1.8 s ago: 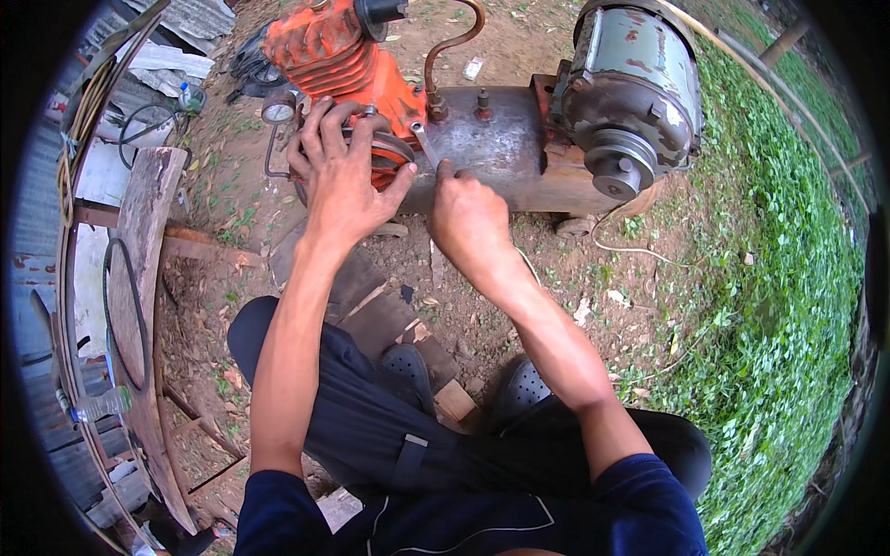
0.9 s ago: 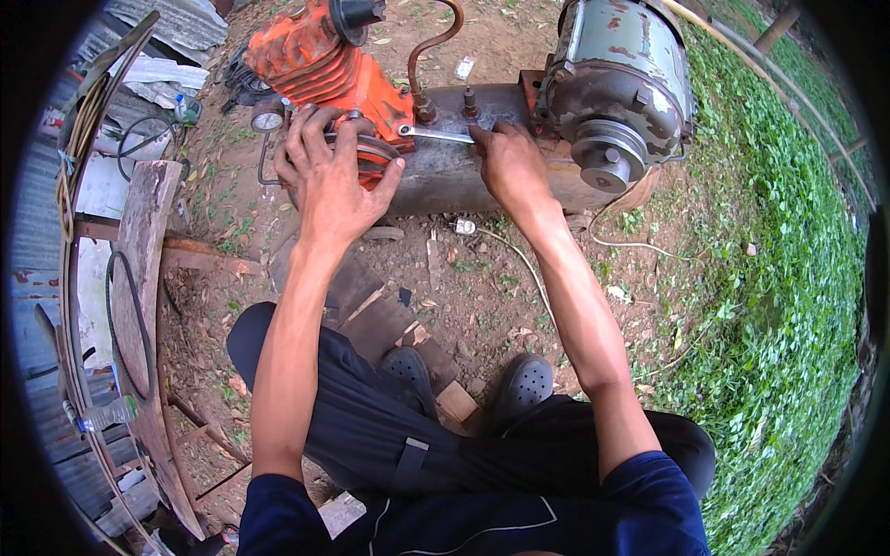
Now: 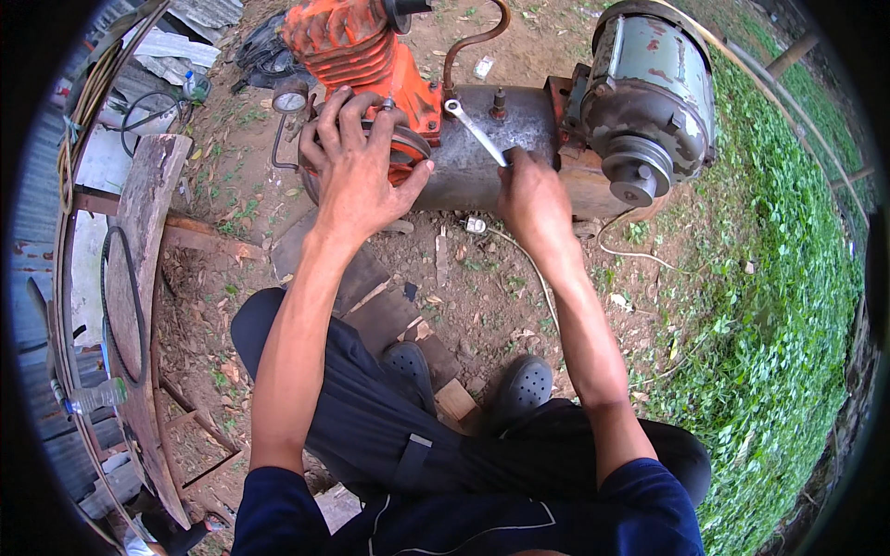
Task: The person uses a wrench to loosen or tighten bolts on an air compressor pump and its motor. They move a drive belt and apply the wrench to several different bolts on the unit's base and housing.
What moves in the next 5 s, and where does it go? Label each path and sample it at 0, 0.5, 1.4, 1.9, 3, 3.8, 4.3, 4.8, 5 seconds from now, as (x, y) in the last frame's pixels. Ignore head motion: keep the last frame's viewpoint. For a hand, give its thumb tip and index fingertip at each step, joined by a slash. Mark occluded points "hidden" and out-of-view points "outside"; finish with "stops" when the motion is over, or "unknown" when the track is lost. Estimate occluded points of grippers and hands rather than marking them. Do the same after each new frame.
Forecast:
silver combination wrench: (485, 142) (443, 158) (476, 149) (696, 104) hidden hidden hidden hidden (728, 193)
left hand: (420, 168)/(400, 118) (423, 164)/(398, 120) (434, 114)/(420, 101) (577, 103)/(562, 76) (602, 83)/(602, 68) (591, 85)/(585, 66) (686, 145)/(698, 120) (671, 170)/(702, 129) (681, 161)/(707, 129)
right hand: (510, 177)/(511, 168) (451, 209)/(455, 161) (511, 180)/(483, 140) (726, 116)/(734, 107) (697, 101)/(723, 102) unknown

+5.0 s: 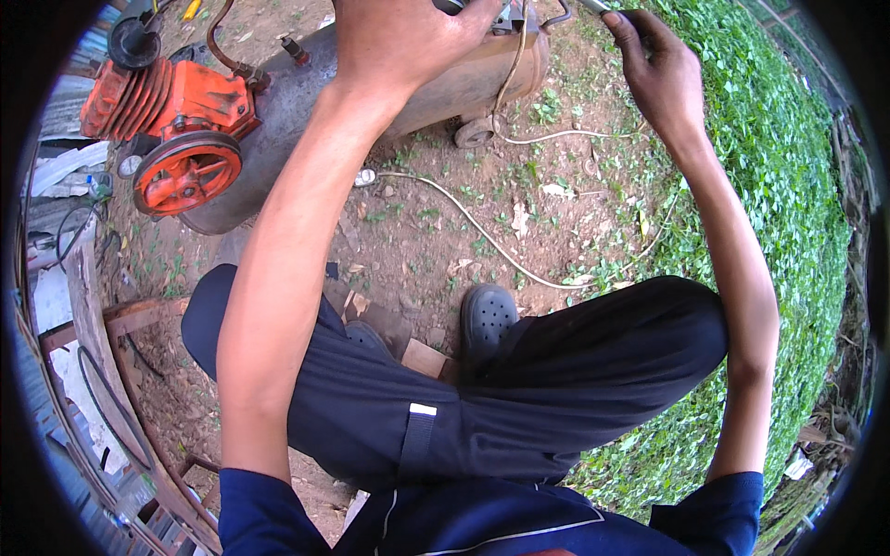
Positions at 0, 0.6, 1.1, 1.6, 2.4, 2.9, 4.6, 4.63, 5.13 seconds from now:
silver combination wrench: (601, 8) (545, 25) (548, 18) (548, 18) (559, 14) (322, 129) (284, 139) (285, 139) (271, 127)
left hand: outside outside outside outside outside (90, 82)/(114, 83) (134, 107)/(126, 108) stops
right hand: (606, 17)/(617, 21) (543, 35)/(539, 64) (543, 30)/(542, 59) (544, 32)/(542, 63) (563, 34)/(560, 52) (342, 137)/(369, 153) (289, 145)/(311, 148) (289, 147)/(311, 149) (289, 155)/(280, 126)

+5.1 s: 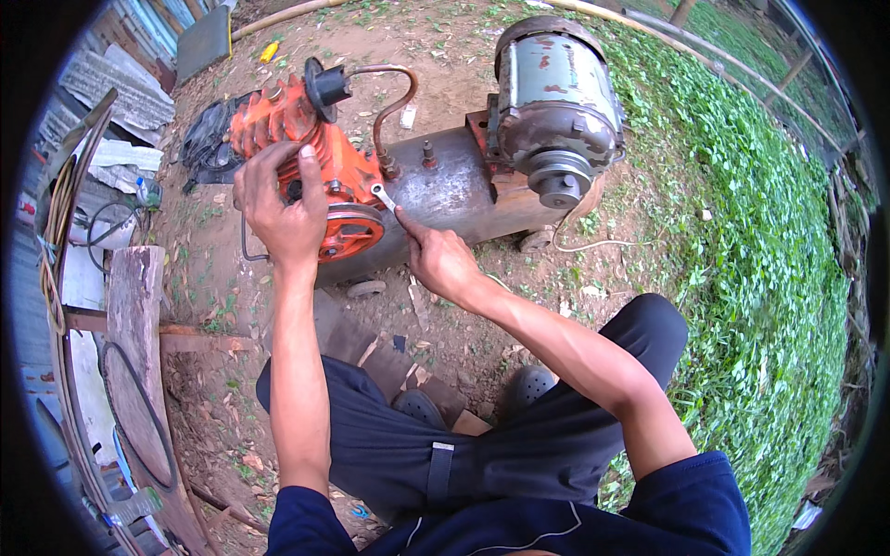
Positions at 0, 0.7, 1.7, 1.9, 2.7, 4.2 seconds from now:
silver combination wrench: (396, 211) (414, 197) (414, 187) (417, 173) (393, 227) (413, 210)
right hand: (413, 240)/(402, 211) (451, 214)/(420, 190) (452, 196)/(425, 174) (455, 199)/(432, 173) (398, 245)/(399, 221) (430, 224)/(430, 216)

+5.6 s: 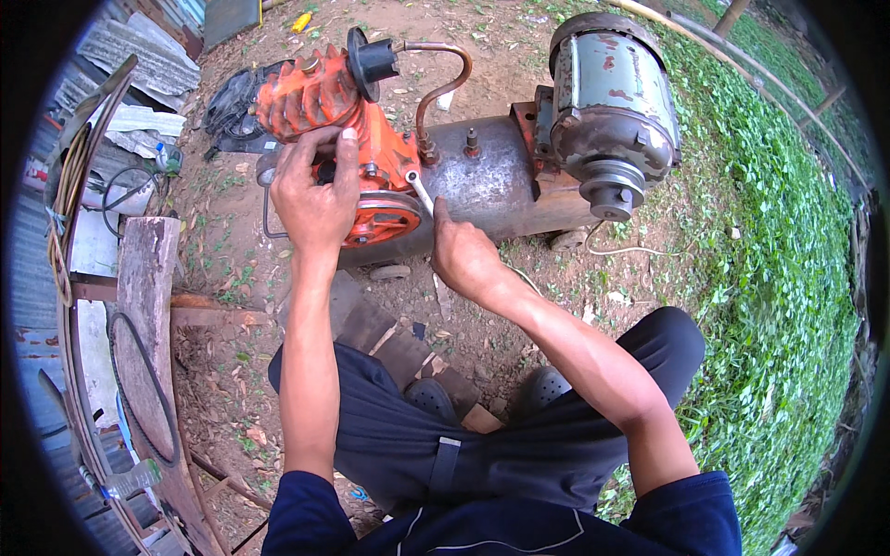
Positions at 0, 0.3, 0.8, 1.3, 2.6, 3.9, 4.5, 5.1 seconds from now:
left hand: (349, 135)/(338, 134) (350, 135)/(337, 134) (351, 137)/(339, 136) (357, 130)/(343, 134) (365, 139)/(350, 153) (369, 137)/(355, 148) (374, 133)/(358, 142) (366, 137)/(349, 147)
right hand: (445, 232)/(447, 205) (457, 227)/(456, 185) (433, 244)/(444, 193) (461, 213)/(444, 175) (442, 215)/(441, 217) (434, 207)/(433, 211) (443, 207)/(441, 211) (437, 197)/(447, 201)

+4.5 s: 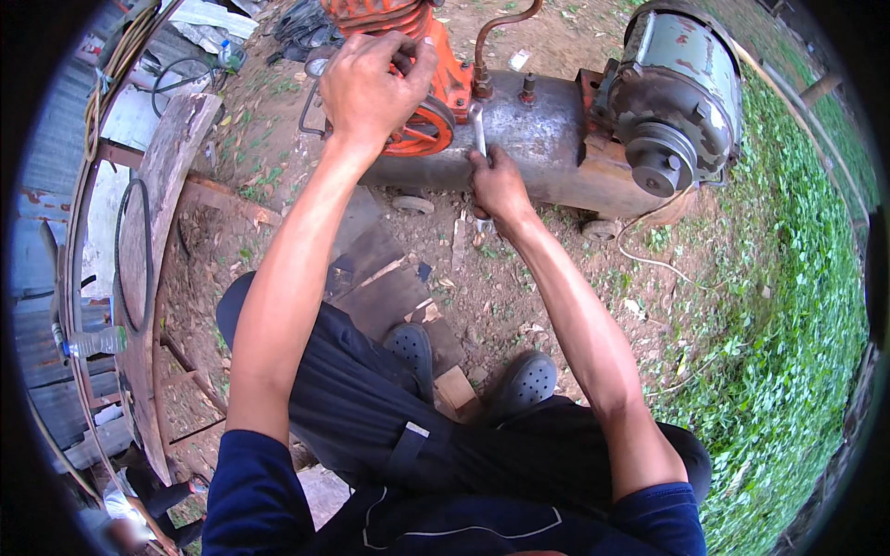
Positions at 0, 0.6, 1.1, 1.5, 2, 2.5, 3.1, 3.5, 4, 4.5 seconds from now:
silver combination wrench: (481, 145) (477, 130) (475, 129) (470, 140) (501, 131) (495, 127) (494, 122) (491, 118) (489, 127) (450, 128)
left hand: (427, 43)/(409, 50) (417, 44)/(399, 51) (407, 44)/(387, 45) (405, 45)/(387, 46) (413, 48)/(397, 53) (416, 50)/(402, 56) (413, 51)/(399, 57) (409, 51)/(396, 54) (371, 31)/(376, 42) (322, 58)/(332, 82)
right hand: (481, 148)/(480, 154) (478, 136)/(488, 146) (477, 128)/(491, 146) (464, 139)/(468, 161) (489, 118)/(473, 123) (485, 110)/(466, 121) (486, 112)/(476, 116) (483, 106)/(467, 117) (482, 120)/(467, 126) (416, 122)/(429, 116)

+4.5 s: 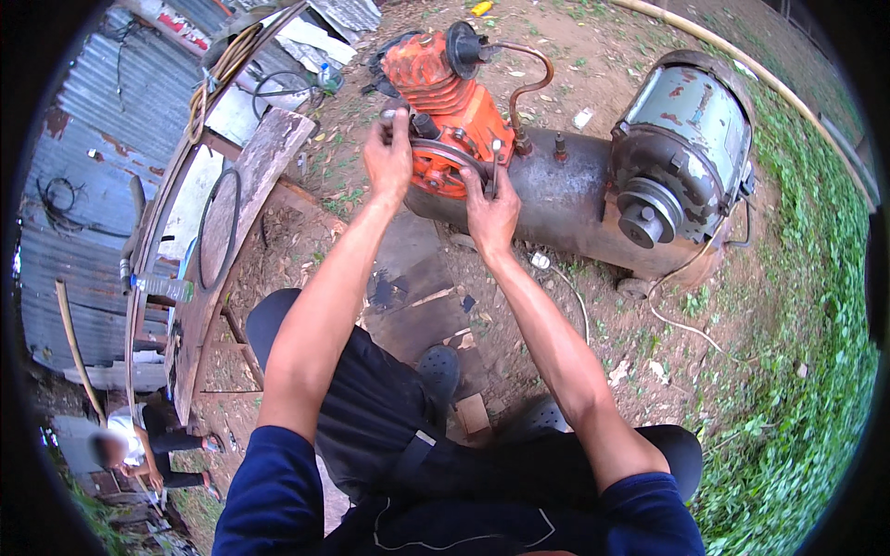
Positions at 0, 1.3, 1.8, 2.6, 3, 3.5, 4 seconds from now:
silver combination wrench: (495, 178) (515, 181) (523, 176) (545, 199) (561, 234) (546, 205) (493, 180)
left hand: (396, 109)/(405, 127) (447, 148)/(440, 148) (445, 143)/(433, 137) (469, 152)/(440, 145) (413, 132)/(437, 142) (421, 121)/(422, 139) (416, 123)/(420, 136)
right hand: (466, 170)/(481, 165) (495, 165)/(504, 163) (499, 157)/(511, 160) (531, 174)/(529, 180) (554, 205)/(551, 214) (521, 169)/(545, 169) (482, 163)/(522, 163)

